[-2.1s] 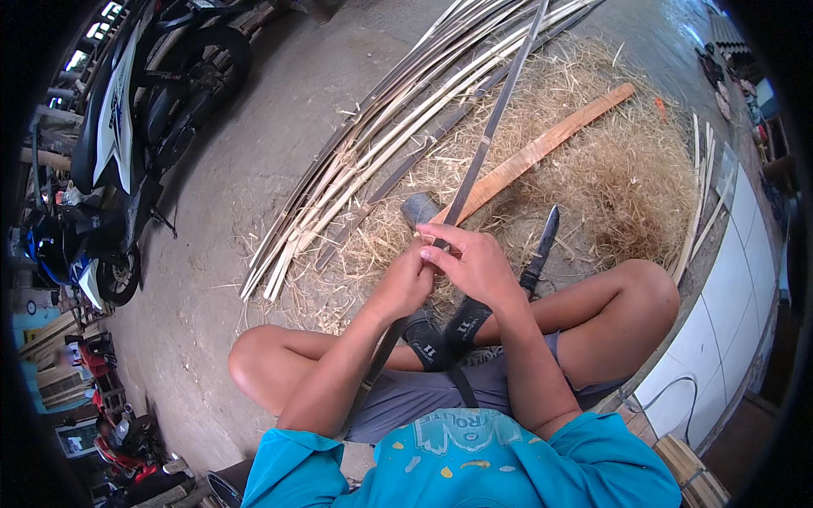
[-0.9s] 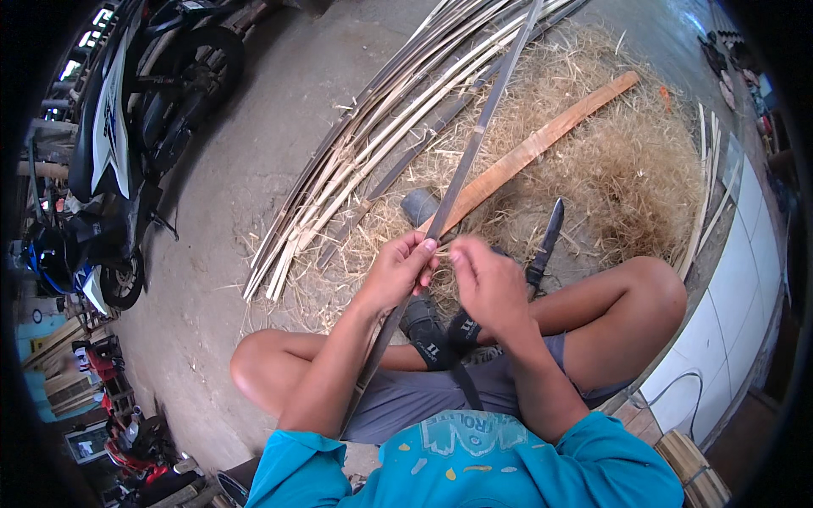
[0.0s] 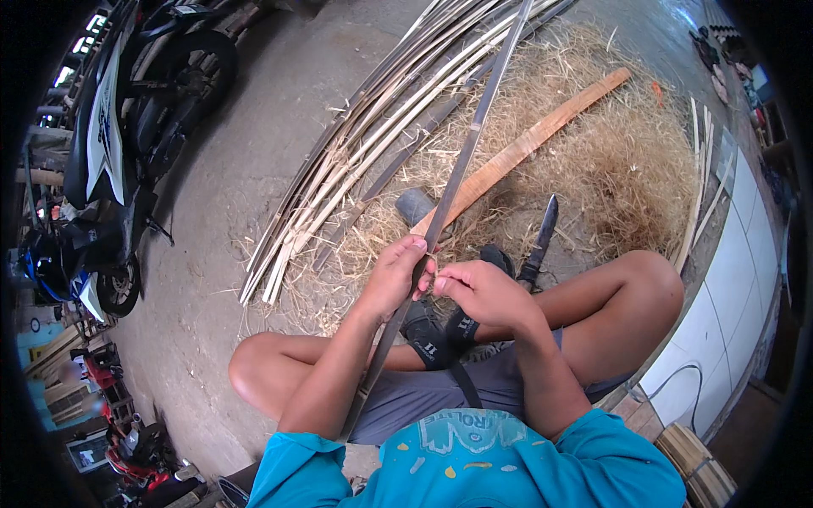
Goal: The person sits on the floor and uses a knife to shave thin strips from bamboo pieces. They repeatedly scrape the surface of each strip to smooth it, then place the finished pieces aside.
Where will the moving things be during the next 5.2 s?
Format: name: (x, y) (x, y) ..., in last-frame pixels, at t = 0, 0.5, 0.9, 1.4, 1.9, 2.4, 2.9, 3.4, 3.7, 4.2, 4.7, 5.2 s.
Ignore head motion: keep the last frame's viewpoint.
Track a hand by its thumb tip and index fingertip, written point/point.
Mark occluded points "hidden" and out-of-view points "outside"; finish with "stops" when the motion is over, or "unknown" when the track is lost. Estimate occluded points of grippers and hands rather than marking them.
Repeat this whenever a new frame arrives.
dark bamboo strip: (443, 206) (451, 210) (453, 200) (461, 188) (463, 200) (461, 205) (460, 214) (456, 214) (460, 193) (456, 201) (471, 193) (337, 191)
left hand: (424, 240)/(433, 252) (431, 251)/(440, 264) (444, 200)/(448, 212) (476, 175)/(464, 163) (480, 179)/(463, 169) (484, 182)/(465, 169) (488, 183)/(466, 160) (482, 181)/(460, 163) (446, 202)/(440, 205) (420, 219)/(425, 239) (427, 230)/(425, 244) (301, 348)/(301, 329)
right hand: (445, 273)/(444, 277) (439, 275)/(436, 276) (428, 276)/(421, 260) (449, 239)/(443, 234) (462, 238)/(466, 233) (463, 241)/(463, 236) (462, 244)/(458, 238) (458, 244)/(451, 242) (450, 243)/(445, 243) (447, 242)/(453, 238) (444, 239)/(450, 241) (364, 95)/(368, 110)

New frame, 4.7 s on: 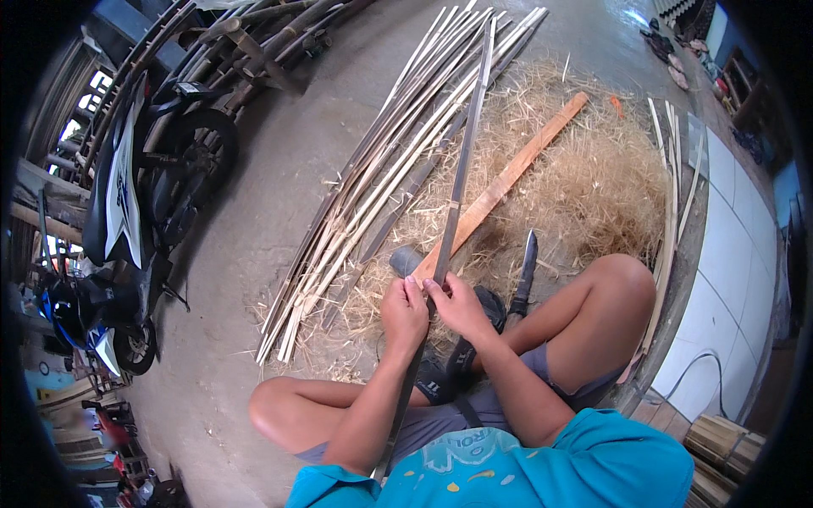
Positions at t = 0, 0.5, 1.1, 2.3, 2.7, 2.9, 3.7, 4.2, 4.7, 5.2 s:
dark bamboo strip: (447, 241) (332, 249) hidden hidden hidden hidden hidden hidden hidden hidden
knife with black handle: (526, 274) (526, 274) (526, 274) (512, 289) (545, 233) (539, 191) (543, 177) (527, 223) (474, 272) (472, 237)
pale bamboo strip: hidden hidden hidden (436, 165) (473, 144) (507, 168) (498, 163) (463, 180) stops
pale bamboo strip: hidden hidden hidden hidden hidden hidden hidden (435, 136) (502, 190) (514, 193)
left hand: (413, 278)/(414, 290) (310, 376)/(311, 366) (261, 279)/(240, 259) (336, 291)/(330, 289) (346, 234)/(336, 246) (397, 255)/(391, 268) (389, 283)/(380, 287) (353, 215)/(346, 208) (431, 241)/(424, 246) (499, 202)/(496, 201)
right hand: (429, 283)/(436, 286) (345, 172)/(351, 183) (594, 175)/(588, 174) (515, 316)/(530, 303) (537, 259)/(545, 249) (542, 223)/(548, 197) (539, 202)/(546, 194) (525, 240)/(533, 232) (485, 287)/(483, 287) (491, 282)/(490, 280)

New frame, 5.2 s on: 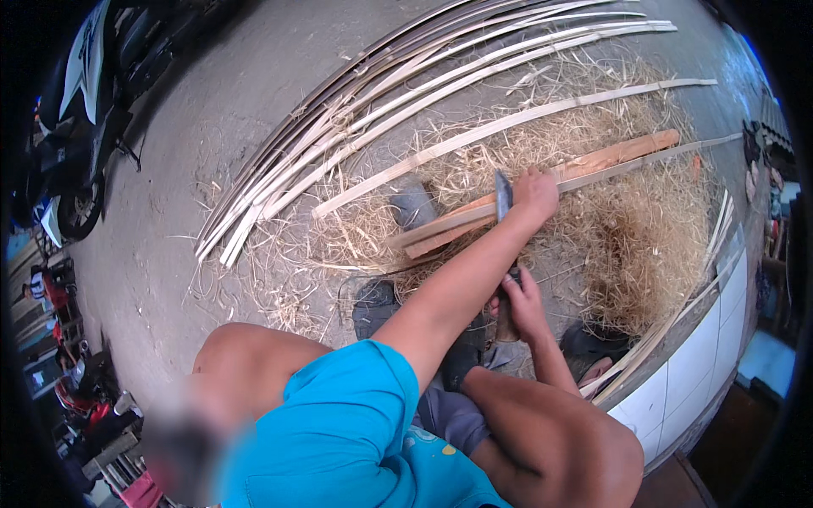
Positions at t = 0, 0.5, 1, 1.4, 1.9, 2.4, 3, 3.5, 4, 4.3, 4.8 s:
knife with black handle: (504, 216) (440, 247) (458, 235) (472, 227) (479, 218) (424, 270) (447, 249) (475, 264) (486, 241) (583, 219) (640, 241)
pale bamboo strip: (569, 185) (572, 173) (573, 176) (569, 175) (564, 174) (578, 176) (565, 171) (542, 168) (551, 165) (574, 184) (576, 173)
left hand: (548, 185)/(543, 180) (562, 174)/(558, 174) (561, 177)/(560, 176) (554, 178)/(556, 172) (553, 183)/(554, 176) (565, 181)/(560, 169) (557, 177)/(559, 176) (533, 175)/(532, 174) (391, 252)/(388, 263) (390, 259)/(385, 258) (398, 246)/(399, 267)
right hand: (500, 278)/(497, 269) (479, 287)/(478, 274) (455, 320)/(453, 301) (482, 288)/(480, 288) (481, 287)/(484, 272) (461, 316)/(462, 295) (470, 298)/(472, 290) (473, 285)/(475, 278) (490, 289)/(498, 268) (552, 251)/(561, 242) (620, 244)/(632, 236)

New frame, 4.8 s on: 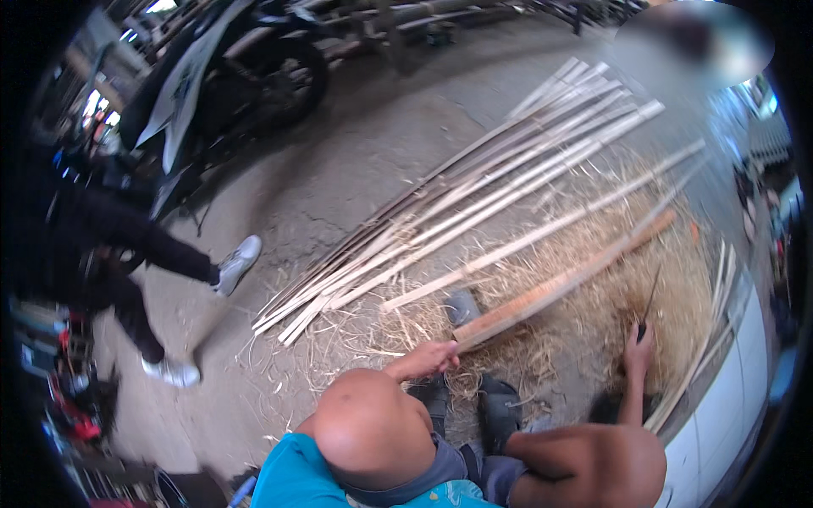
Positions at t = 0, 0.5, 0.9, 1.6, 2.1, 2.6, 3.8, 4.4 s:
knife with black handle: (647, 311) (515, 342) (547, 323) (577, 303) (510, 334) (483, 353) (557, 310) (472, 360)
pale bamboo strip: (587, 271) (567, 280) (573, 278) (553, 286) (570, 276) (561, 282) (546, 293) (551, 293)
left hand: (449, 343)/(448, 363) (446, 345)/(447, 357) (431, 354)/(428, 367) (406, 360)/(401, 371) (445, 351)/(437, 349) (403, 367)/(392, 374) (411, 370)/(401, 367) (423, 353)/(417, 364)
right hand: (630, 319)/(639, 310) (526, 373)/(534, 357) (538, 355)/(545, 342) (577, 336)/(580, 331) (537, 353)/(544, 342) (553, 348)/(558, 331) (559, 338)/(561, 328) (547, 347)/(549, 345)

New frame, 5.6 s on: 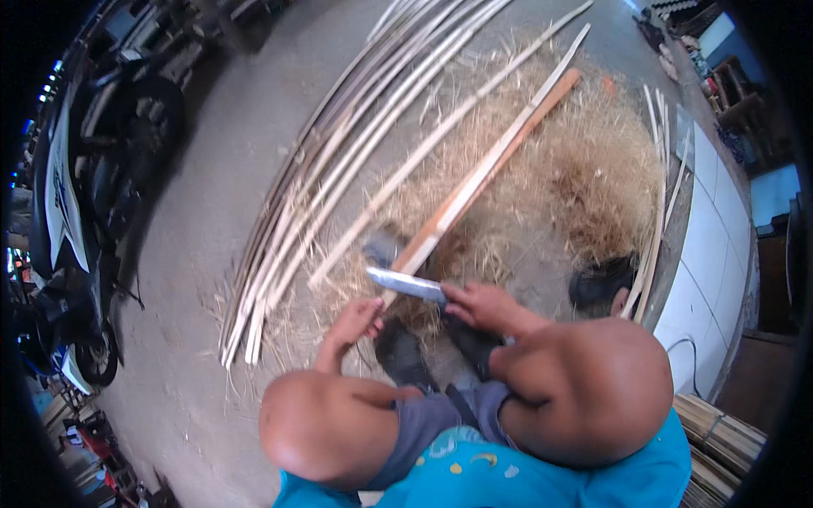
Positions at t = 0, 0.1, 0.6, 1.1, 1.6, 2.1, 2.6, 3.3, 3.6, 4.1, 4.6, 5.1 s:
knife with black handle: (423, 288) (487, 207) (481, 218) (500, 199) (492, 200) (440, 247) (456, 238) (495, 198) (427, 268) (572, 176) (571, 168) (458, 238)
pale bamboo strip: (470, 188) (452, 207) (456, 217) (434, 225) (432, 228) (426, 232) (428, 239) (425, 247) (424, 246) (428, 253) (402, 272) (407, 266)
left hand: (375, 296)/(379, 317) (373, 306)/(374, 324) (362, 325)/(356, 344) (356, 318)/(356, 337) (348, 325)/(347, 345) (371, 320)/(365, 317) (377, 302)/(372, 309) (355, 324)/(356, 343) (368, 306)/(366, 322) (364, 312)/(365, 323) (362, 322)/(361, 331) (374, 304)/(374, 326)
right hand: (464, 284)/(461, 264) (492, 253)/(493, 236) (500, 244)/(501, 229) (518, 223)/(518, 207) (518, 223)/(517, 208) (493, 245)/(492, 233) (495, 267)/(494, 250) (508, 226)/(509, 209) (468, 270)/(466, 255) (543, 203)/(546, 196) (562, 189)/(567, 182) (486, 252)/(485, 236)

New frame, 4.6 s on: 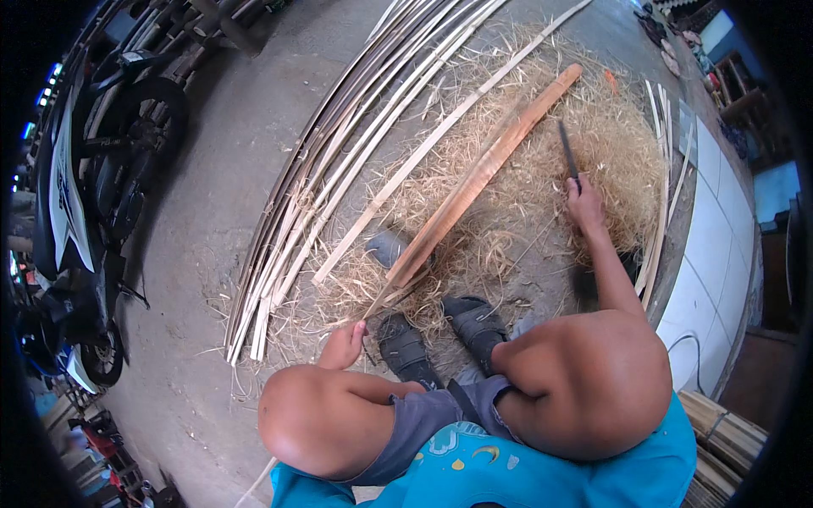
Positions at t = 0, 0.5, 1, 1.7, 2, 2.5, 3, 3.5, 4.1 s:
knife with black handle: (572, 165) (460, 237) (501, 213) (473, 230) (472, 218) (507, 192) (512, 192) (486, 203) (458, 247)
pale bamboo strip: (404, 272) (409, 266) (410, 281) (405, 275) (402, 271) (384, 297) (384, 305) (387, 293) (379, 310)
left hand: (365, 323)/(365, 332) (377, 304)/(377, 327) (365, 327)/(363, 343) (385, 298)/(381, 302) (385, 292)/(389, 309) (352, 331)/(357, 352) (369, 325)/(366, 336) (384, 304)/(379, 307) (367, 318)/(368, 340)
right hand: (563, 186)/(568, 179) (488, 251)/(486, 234) (508, 237)/(509, 218) (501, 257)/(501, 245) (494, 247)/(493, 230) (510, 225)/(512, 213) (521, 222)/(523, 212) (515, 223)/(518, 204) (478, 284)/(475, 262)

